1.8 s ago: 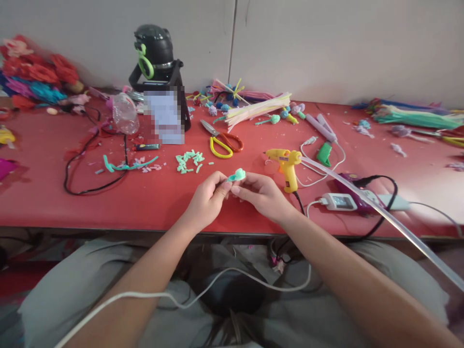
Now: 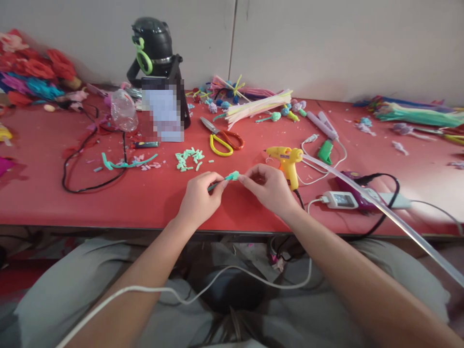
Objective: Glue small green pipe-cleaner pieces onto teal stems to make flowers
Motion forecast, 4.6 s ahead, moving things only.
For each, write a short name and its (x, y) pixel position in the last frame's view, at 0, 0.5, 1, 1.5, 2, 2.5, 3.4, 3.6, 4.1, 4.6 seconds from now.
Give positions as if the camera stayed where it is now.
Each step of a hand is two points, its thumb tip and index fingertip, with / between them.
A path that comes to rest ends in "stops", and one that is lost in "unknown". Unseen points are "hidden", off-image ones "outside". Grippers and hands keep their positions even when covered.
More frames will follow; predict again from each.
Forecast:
green pipe-cleaner flower on teal stem: (233, 177) (234, 178) (234, 179) (235, 182) (232, 176) (223, 175) (224, 175) (225, 175) (223, 174) (230, 180)
yellow hot glue gun: (287, 158) (287, 158) (287, 158) (287, 158) (288, 158) (279, 157) (264, 176) (264, 176) (268, 176) (281, 157)
left hand: (227, 182)/(226, 186) (227, 182)/(227, 188) (230, 182)/(230, 187) (229, 182)/(229, 188) (227, 178)/(228, 182) (219, 178)/(220, 181) (220, 178)/(221, 182) (220, 177)/(221, 182) (217, 175)/(218, 182) (225, 182)/(226, 187)
right hand: (238, 176)/(245, 181) (238, 180)/(241, 179) (238, 182)/(241, 181) (240, 183)/(242, 184) (286, 170)/(307, 178) (264, 169)/(265, 176) (252, 186)/(255, 192) (252, 186)/(252, 191) (256, 185)/(252, 184) (268, 170)/(283, 172)

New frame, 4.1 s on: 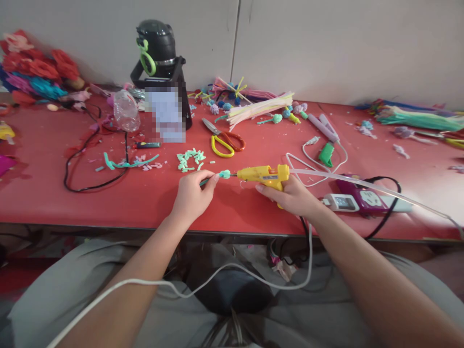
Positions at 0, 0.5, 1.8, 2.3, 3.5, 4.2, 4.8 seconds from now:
green pipe-cleaner flower on teal stem: (224, 175) (231, 181) (204, 151) (234, 167) (239, 168) (243, 171) (244, 173)
yellow hot glue gun: (269, 177) (283, 159) stops
small green pipe-cleaner piece: hidden hidden (212, 170) (238, 183) (236, 180) (240, 181) (242, 183)
left hand: (218, 176)/(219, 182) (226, 183)/(227, 188) (200, 156)/(200, 162) (229, 169)/(226, 178) (235, 172)/(230, 183) (240, 173)/(234, 185) (242, 175)/(235, 189)
right hand: (257, 186)/(253, 185) (269, 171)/(284, 174) (215, 171)/(214, 173) (239, 185)/(248, 183) (239, 181)/(236, 184) (239, 182)/(240, 186) (241, 182)/(241, 187)

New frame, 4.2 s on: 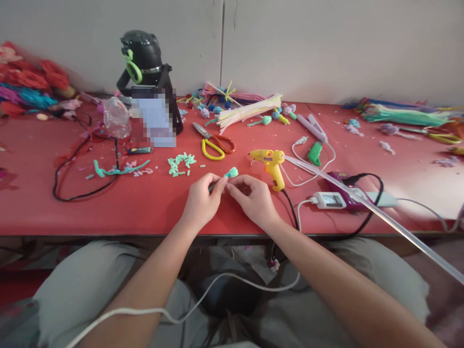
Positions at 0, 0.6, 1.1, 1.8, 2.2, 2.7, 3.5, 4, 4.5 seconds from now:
green pipe-cleaner flower on teal stem: (231, 174) (233, 176) (229, 183) (230, 192) (229, 191) (228, 183) stops
small green pipe-cleaner piece: (229, 185) (231, 186) (236, 178) hidden hidden hidden hidden hidden hidden
left hand: (228, 177)/(224, 188) (230, 179)/(225, 193) (222, 185)/(222, 190) (218, 189)/(221, 194) (218, 189)/(218, 196) (220, 185)/(220, 189) stops
right hand: (228, 185)/(229, 189) (231, 185)/(231, 190) (240, 180)/(241, 183) (239, 187)/(234, 191) (241, 186)/(233, 191) (239, 183)/(236, 185) (233, 180)/(236, 186) stops

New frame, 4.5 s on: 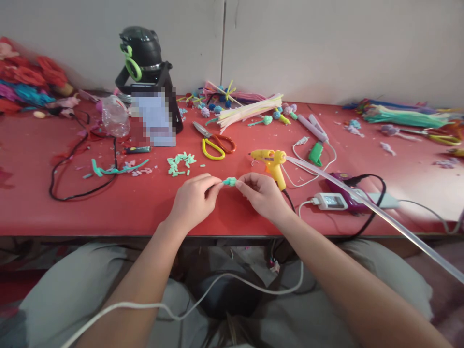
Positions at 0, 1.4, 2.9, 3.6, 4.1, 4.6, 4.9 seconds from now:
green pipe-cleaner flower on teal stem: (229, 182) (230, 182) (223, 180) (218, 180) (218, 180) (218, 179) (216, 177)
yellow hot glue gun: (272, 159) (272, 159) (272, 160) (259, 174) (256, 177) (257, 176) (260, 173)
left hand: (221, 184)/(223, 189) (223, 184)/(225, 189) (213, 180)/(217, 182) (206, 178)/(213, 183) (207, 177)/(213, 181) (206, 177)/(212, 180) (204, 176)/(210, 178)
right hand: (233, 180)/(239, 188) (234, 180)/(237, 186) (266, 175)/(283, 177) (249, 182)/(254, 199) (247, 186)/(257, 201) (247, 187)/(262, 201) (249, 184)/(262, 197)

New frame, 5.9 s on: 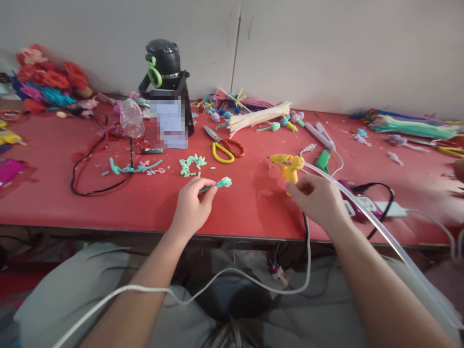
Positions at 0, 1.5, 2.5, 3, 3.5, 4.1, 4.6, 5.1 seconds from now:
green pipe-cleaner flower on teal stem: (224, 183) (209, 169) (240, 169) (241, 171) (241, 173) (243, 177) stops
small green pipe-cleaner piece: hidden hidden hidden (241, 181) (251, 175) (248, 175) hidden hidden
left hand: (215, 186)/(216, 188) (208, 178)/(209, 180) (238, 177)/(236, 187) (239, 178)/(235, 190) (237, 181)/(237, 184) (237, 184)/(240, 183) stops
right hand: (285, 183)/(298, 196) (224, 176)/(218, 177) (241, 176)/(240, 182) (238, 181)/(240, 188) (256, 173)/(255, 179) (250, 176)/(249, 181) (249, 176)/(251, 181) (255, 173)/(252, 175)

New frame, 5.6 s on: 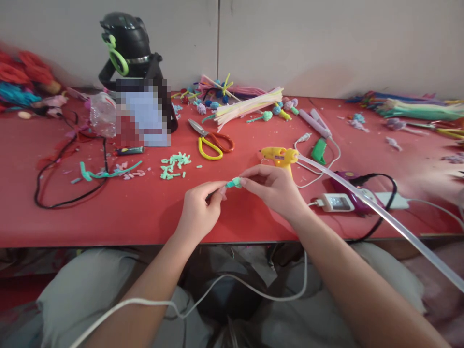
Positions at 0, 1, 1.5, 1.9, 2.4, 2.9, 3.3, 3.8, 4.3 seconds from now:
green pipe-cleaner flower on teal stem: (234, 183) (225, 176) (222, 172) (218, 176) (220, 177) (221, 177) (221, 176) (223, 176) (217, 169)
yellow hot glue gun: (281, 158) (281, 158) (282, 159) (279, 165) (263, 178) (263, 178) (264, 176) (278, 163) (277, 166)
left hand: (225, 188)/(231, 187) (216, 181)/(218, 188) (213, 177)/(214, 184) (212, 177)/(213, 184) (214, 178)/(215, 185) (215, 178)/(215, 185) (214, 177)/(214, 185) (213, 177)/(215, 186) (205, 170)/(208, 180)
right hand: (238, 180)/(240, 180) (262, 184)/(260, 182) (267, 174)/(286, 179) (264, 174)/(265, 183) (252, 185)/(262, 200) (252, 186)/(265, 201) (252, 185)/(263, 198) (264, 172)/(274, 176) (259, 211)/(262, 218)

